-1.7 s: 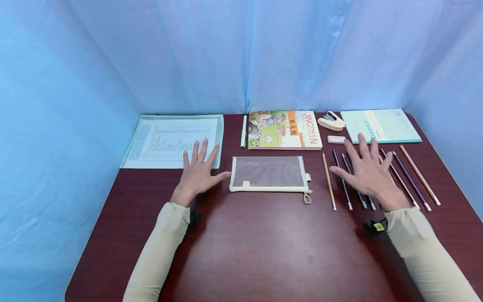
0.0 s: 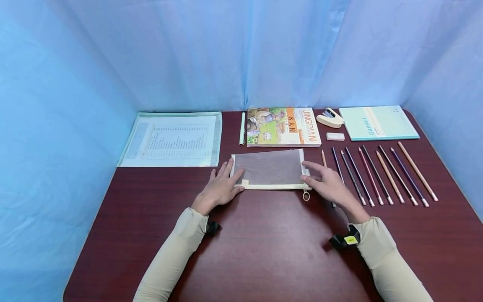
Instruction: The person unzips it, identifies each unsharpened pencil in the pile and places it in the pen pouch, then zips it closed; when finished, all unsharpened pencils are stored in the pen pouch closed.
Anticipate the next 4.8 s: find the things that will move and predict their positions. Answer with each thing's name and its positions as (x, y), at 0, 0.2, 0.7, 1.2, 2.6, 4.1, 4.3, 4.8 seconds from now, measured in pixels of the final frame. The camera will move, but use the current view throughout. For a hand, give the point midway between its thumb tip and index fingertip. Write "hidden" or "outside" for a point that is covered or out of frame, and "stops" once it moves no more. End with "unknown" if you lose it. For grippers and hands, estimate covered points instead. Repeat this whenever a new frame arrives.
left hand: (248, 176) (248, 176) (270, 186) (308, 200) (307, 196) (264, 187) (252, 187) (229, 186)

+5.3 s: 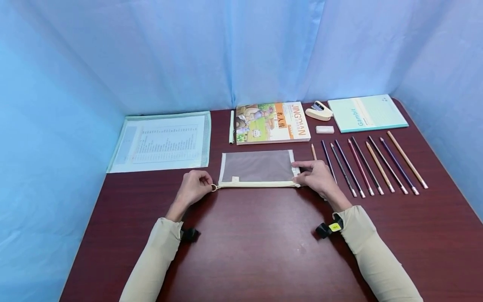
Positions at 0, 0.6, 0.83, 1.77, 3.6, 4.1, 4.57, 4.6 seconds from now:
mesh zipper pen pouch: (258, 169) (259, 169) (260, 169) (241, 180) (234, 182) stops
tan unsharpened pencil: (407, 159) (407, 159) (407, 159) hidden (399, 153) (353, 159) (303, 172) (300, 173)
left hand: (214, 185) (246, 183) (247, 179) (245, 193) (250, 183) stops
right hand: (296, 172) (295, 172) (295, 172) (363, 153) (395, 150) (354, 154) (304, 166) (301, 167)

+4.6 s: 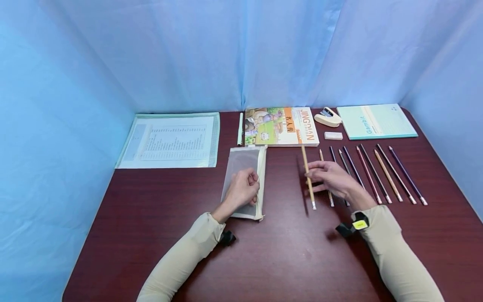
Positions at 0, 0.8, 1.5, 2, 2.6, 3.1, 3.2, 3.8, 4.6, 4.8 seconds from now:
tan unsharpened pencil: (309, 177) (264, 182) (261, 182) hidden hidden hidden hidden hidden hidden hidden
dark unsharpened pencil: (395, 174) (395, 174) (395, 174) (395, 174) (395, 174) (395, 174) (396, 173) (400, 167) (300, 177) (276, 182)
right hand: (309, 171) (267, 174) (268, 173) (277, 172) (368, 155) (400, 166) (400, 168) (398, 160) (302, 168) (279, 173)

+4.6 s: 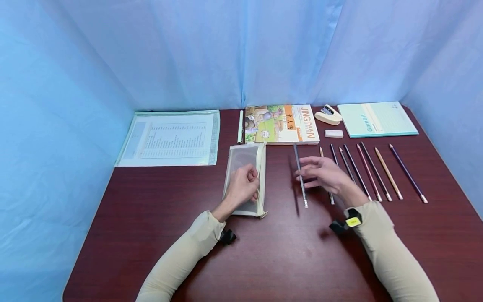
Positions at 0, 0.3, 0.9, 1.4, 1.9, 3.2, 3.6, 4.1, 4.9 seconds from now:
dark unsharpened pencil: (300, 175) (276, 181) (260, 180) hidden hidden hidden hidden hidden hidden
dark unsharpened pencil: (376, 171) (376, 171) (376, 171) (376, 171) hidden (379, 169) (360, 162) (300, 174) (260, 179)
right hand: (303, 166) (279, 172) (264, 167) (277, 167) (336, 156) (380, 162) (358, 157) (302, 166) (264, 169)

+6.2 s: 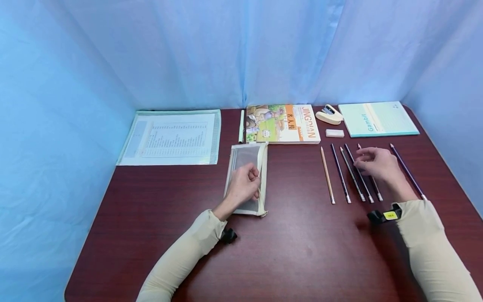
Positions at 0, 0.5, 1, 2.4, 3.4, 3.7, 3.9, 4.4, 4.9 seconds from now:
blue unsharpened pencil: (358, 173) (359, 173) (363, 170) (273, 180) hidden hidden hidden hidden hidden
right hand: (356, 158) (360, 163) (361, 160) (276, 170) (272, 163) (301, 155) (324, 151) (345, 163) (343, 174)

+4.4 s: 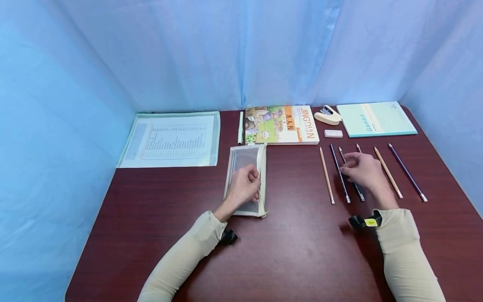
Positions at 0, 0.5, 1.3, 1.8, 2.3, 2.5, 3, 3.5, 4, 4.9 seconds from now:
blue unsharpened pencil: (340, 173) (338, 173) (321, 169) (294, 172) (272, 178) (270, 176) (264, 180) (259, 179) hidden hidden
right hand: (343, 163) (342, 174) (323, 165) (294, 167) (273, 173) (271, 171) (266, 172) (265, 170) (268, 170) (267, 144)

